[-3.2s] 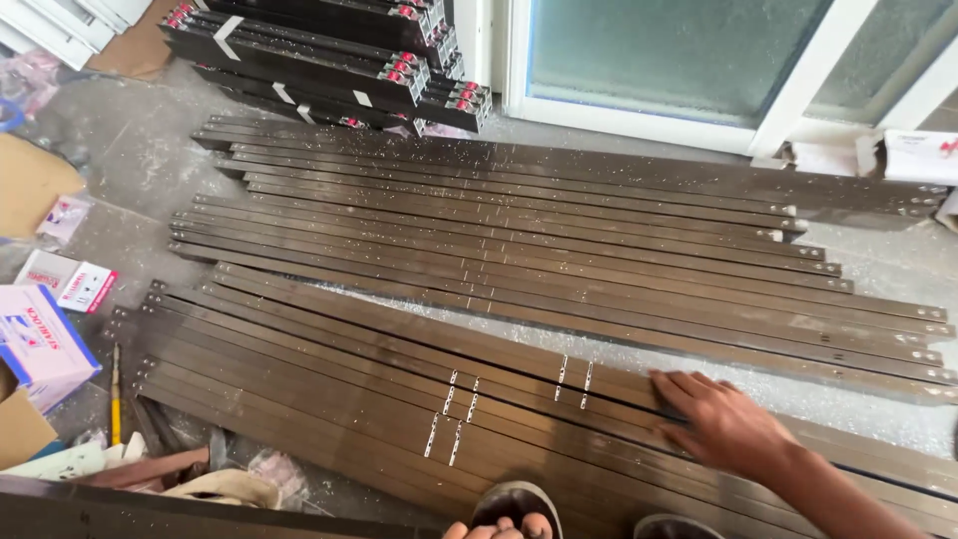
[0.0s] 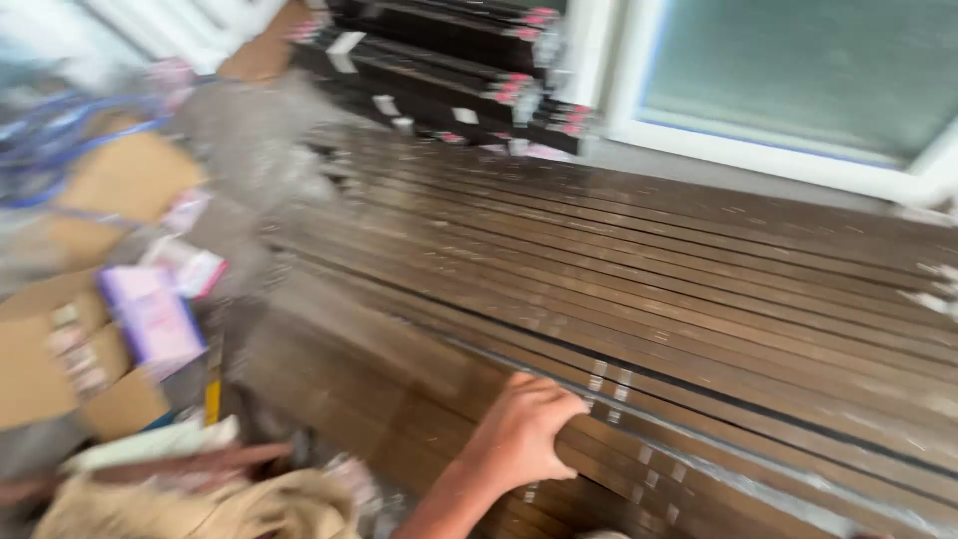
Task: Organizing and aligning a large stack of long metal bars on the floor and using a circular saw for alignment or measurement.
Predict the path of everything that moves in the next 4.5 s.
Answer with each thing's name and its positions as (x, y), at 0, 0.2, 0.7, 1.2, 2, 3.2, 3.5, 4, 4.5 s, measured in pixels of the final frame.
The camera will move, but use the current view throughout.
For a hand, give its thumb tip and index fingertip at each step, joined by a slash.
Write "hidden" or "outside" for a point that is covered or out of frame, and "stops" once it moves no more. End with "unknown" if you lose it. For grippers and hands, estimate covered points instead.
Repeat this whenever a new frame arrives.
bundle of three long bronze metal bars: (636, 467) (644, 431) (704, 435) (714, 431) (718, 427) (731, 431) (806, 427) (801, 422) (822, 423)
left hand: (564, 473)/(574, 412) (571, 439)/(574, 382) (649, 465)/(639, 397) (652, 404)/(633, 382) (634, 392)/(633, 384) (653, 419)/(643, 381) (683, 409)/(676, 372) (687, 400)/(674, 371) (690, 408)/(672, 362)
right hand: outside/(851, 471) (871, 506)/(838, 433) (951, 514)/(923, 437) (850, 490)/(856, 462) (886, 441)/(878, 419) (848, 500)/(859, 416) (926, 495)/(948, 426) (917, 477)/(932, 453) (933, 526)/outside

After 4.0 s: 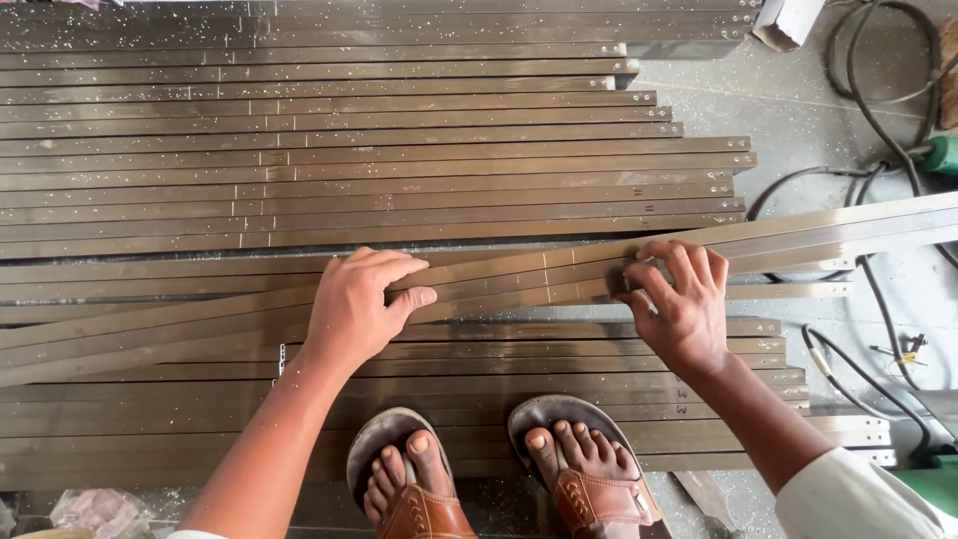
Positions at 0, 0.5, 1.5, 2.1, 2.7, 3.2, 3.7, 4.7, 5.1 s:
bundle of three long bronze metal bars: (539, 280) (548, 278) (577, 459) (508, 266) (522, 270) stops
right hand: (626, 293)/(630, 272) (637, 329)/(656, 295) outside (685, 400)/(689, 335) (661, 409)/(650, 350) (670, 405)/(653, 345) (663, 403)/(650, 345) stops

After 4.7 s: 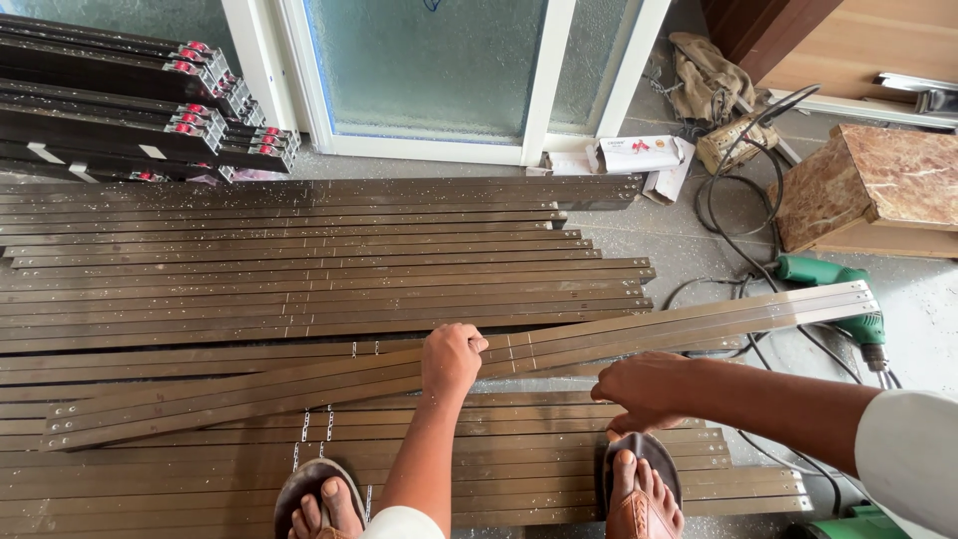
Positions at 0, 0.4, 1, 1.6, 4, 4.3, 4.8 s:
green circular saw: (856, 527) (856, 527) (856, 527) (856, 527) (866, 457) (695, 391) (650, 380)
left hand: (480, 336)/(476, 342) (480, 334)/(475, 341) (505, 382)/(479, 337) (509, 387)/(472, 335) (497, 385)/(458, 343) stops
right hand: (613, 439)/(604, 401) (616, 439)/(606, 397) (619, 438)/(606, 397) (622, 442)/(608, 396) (812, 504)/(802, 486) (730, 453)/(727, 424) (689, 393)/(684, 390)

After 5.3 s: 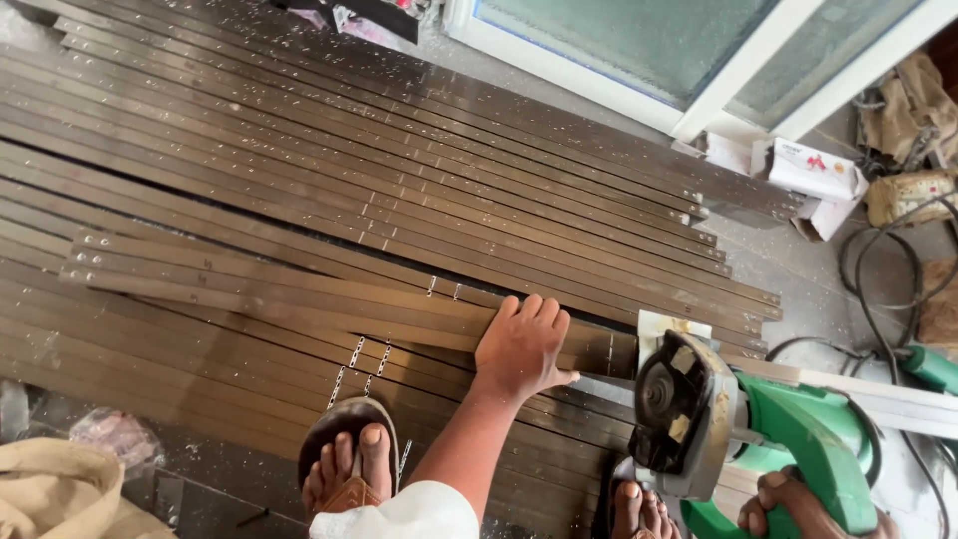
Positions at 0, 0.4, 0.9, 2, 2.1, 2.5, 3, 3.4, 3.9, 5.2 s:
green circular saw: (748, 434) (749, 420) (748, 416) (745, 410) (745, 408) (742, 397) (747, 387) (750, 376) (753, 410) (728, 415)
right hand: (775, 476)/(778, 472) (771, 469)/(774, 461) (772, 460)/(774, 458) (757, 479)/(760, 469) (761, 473)/(763, 467) (765, 444)/(764, 440) (777, 436)/(771, 433) (788, 411)/(788, 406) (790, 452)/(798, 415) (758, 457)/(760, 446)

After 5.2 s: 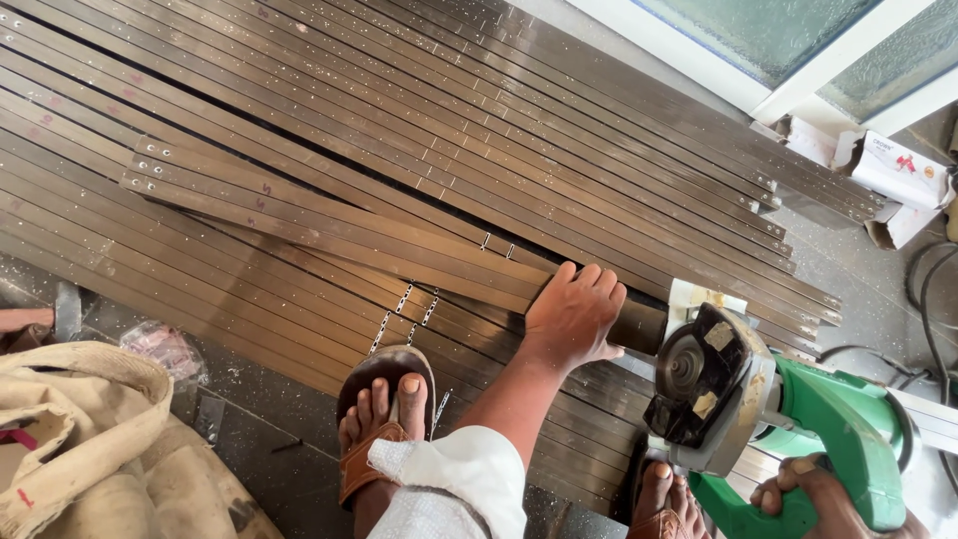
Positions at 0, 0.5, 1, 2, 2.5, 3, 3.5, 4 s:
bundle of three long bronze metal bars: (635, 323) (634, 325) (633, 325) (635, 322) (644, 323) (641, 320) (634, 303) (644, 309)
green circular saw: (775, 415) (775, 408) (776, 402) (779, 369) (805, 365) outside outside outside
left hand: (617, 354)/(599, 303) (616, 355)/(598, 304) (616, 355)/(597, 305) (617, 354)/(599, 300) (610, 356)/(594, 293) (605, 344)/(585, 285) (605, 334)/(584, 287) (619, 343)/(604, 290)
right hand: (807, 462)/(809, 451) (809, 461)/(804, 458) (794, 463)/(793, 452) (821, 417)/(818, 411) (913, 421)/(897, 427) outside outside outside

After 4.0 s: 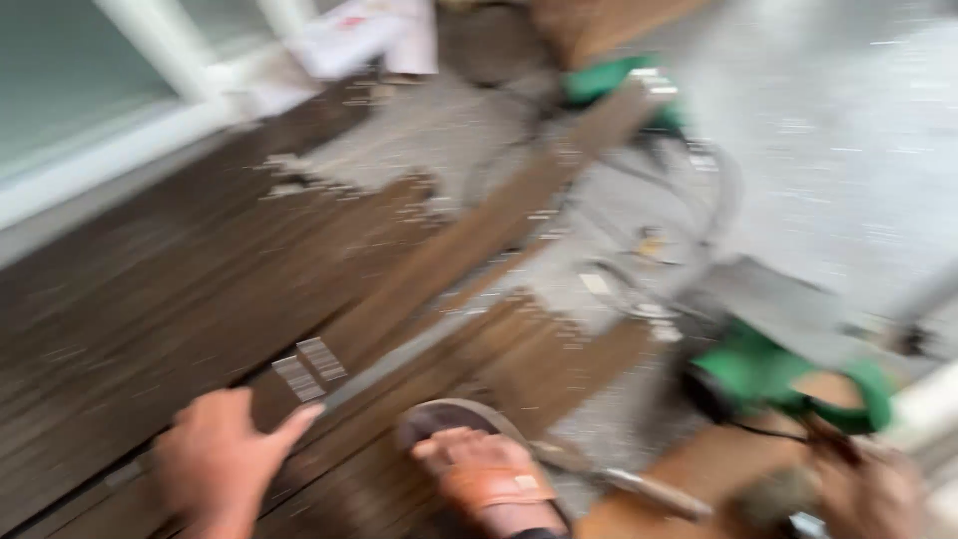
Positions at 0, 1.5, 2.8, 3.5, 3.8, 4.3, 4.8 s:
bundle of three long bronze metal bars: (299, 374) (304, 395) (308, 388) (313, 395) (332, 394) outside outside
metal file with a handle: (617, 479) (427, 294) hidden hidden hidden hidden hidden
left hand: (313, 416)/(246, 411) (314, 435)/(250, 412) (320, 432)/(249, 409) (281, 462)/(240, 427) (257, 481)/(235, 442) outside outside
right hand: (655, 472)/(639, 455) (472, 311)/(467, 278) (442, 448)/(471, 414) (489, 311)/(451, 249) (516, 290)/(488, 247) (407, 417)/(382, 361) (461, 410)/(429, 362)

